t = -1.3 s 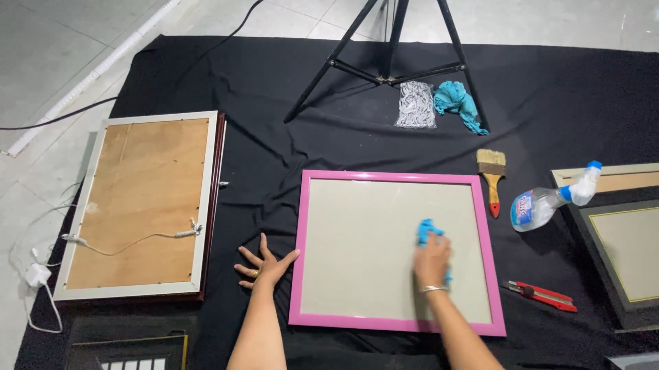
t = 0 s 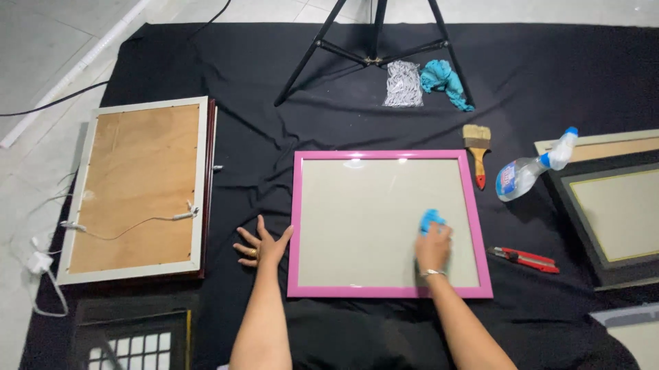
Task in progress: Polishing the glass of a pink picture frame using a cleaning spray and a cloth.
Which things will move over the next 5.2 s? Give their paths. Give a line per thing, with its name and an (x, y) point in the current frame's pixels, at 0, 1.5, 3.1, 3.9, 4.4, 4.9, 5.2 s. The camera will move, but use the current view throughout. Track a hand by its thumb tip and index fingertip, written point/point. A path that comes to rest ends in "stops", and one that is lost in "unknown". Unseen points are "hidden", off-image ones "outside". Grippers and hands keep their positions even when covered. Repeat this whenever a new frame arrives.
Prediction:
blue cleaning cloth: (431, 224) (319, 241) (309, 266) (336, 290) stops
left hand: (292, 226)/(259, 217) (263, 250)/(264, 249) (282, 253)/(282, 253) outside unknown
right hand: (423, 238)/(431, 225) (320, 258)/(315, 244) (299, 284)/(294, 271) unknown

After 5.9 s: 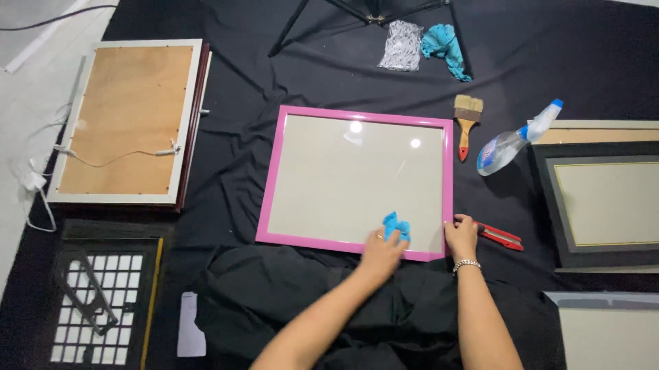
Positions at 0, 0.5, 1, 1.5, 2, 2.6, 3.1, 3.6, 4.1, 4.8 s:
blue cleaning cloth: (394, 228) (289, 214) (435, 229) (321, 204) (357, 187) (357, 179) (337, 176) (407, 185) (285, 164) (410, 168)
left hand: (399, 249)/(404, 242) (289, 228)/(293, 210) (453, 260)/(452, 238) (309, 211)/(320, 205) (371, 202)/(367, 184) (349, 194)/(359, 186) (344, 192)/(345, 179) (404, 198)/(415, 190) (283, 181)/(284, 165) (409, 181)/(417, 176)
right hand: (445, 222)/(454, 217) (443, 216)/(454, 214) (456, 211)/(455, 212) (454, 211)/(457, 207) (448, 207)/(452, 203) (451, 210)/(451, 206) (453, 212)/(453, 207) (448, 211)/(456, 197) (442, 209)/(451, 201) (441, 209)/(447, 198)

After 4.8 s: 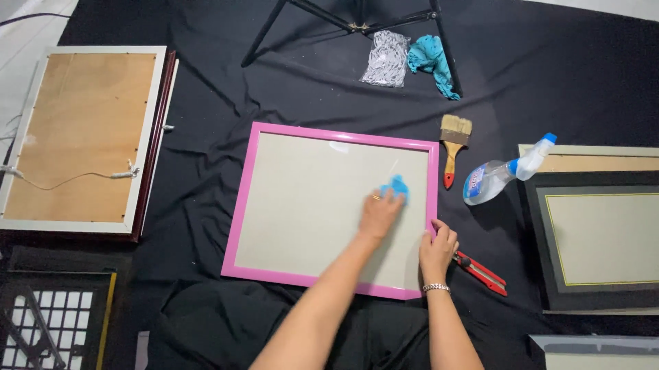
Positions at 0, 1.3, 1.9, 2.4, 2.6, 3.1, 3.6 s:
blue cleaning cloth: (393, 190) (330, 155) (345, 154) (278, 142) (261, 139) (410, 170) (405, 252)
left hand: (393, 201)/(402, 196) (325, 171)/(326, 171) (358, 165)/(355, 156) (278, 150)/(277, 142) (261, 143)/(262, 141) (420, 184)/(423, 166) (413, 268)/(420, 249)
right hand: (427, 233)/(434, 221) (425, 232)/(435, 219) (422, 231)/(439, 216) (419, 231)/(435, 215) (415, 229)/(435, 211) (426, 232)/(434, 211) (451, 230)/(452, 215)

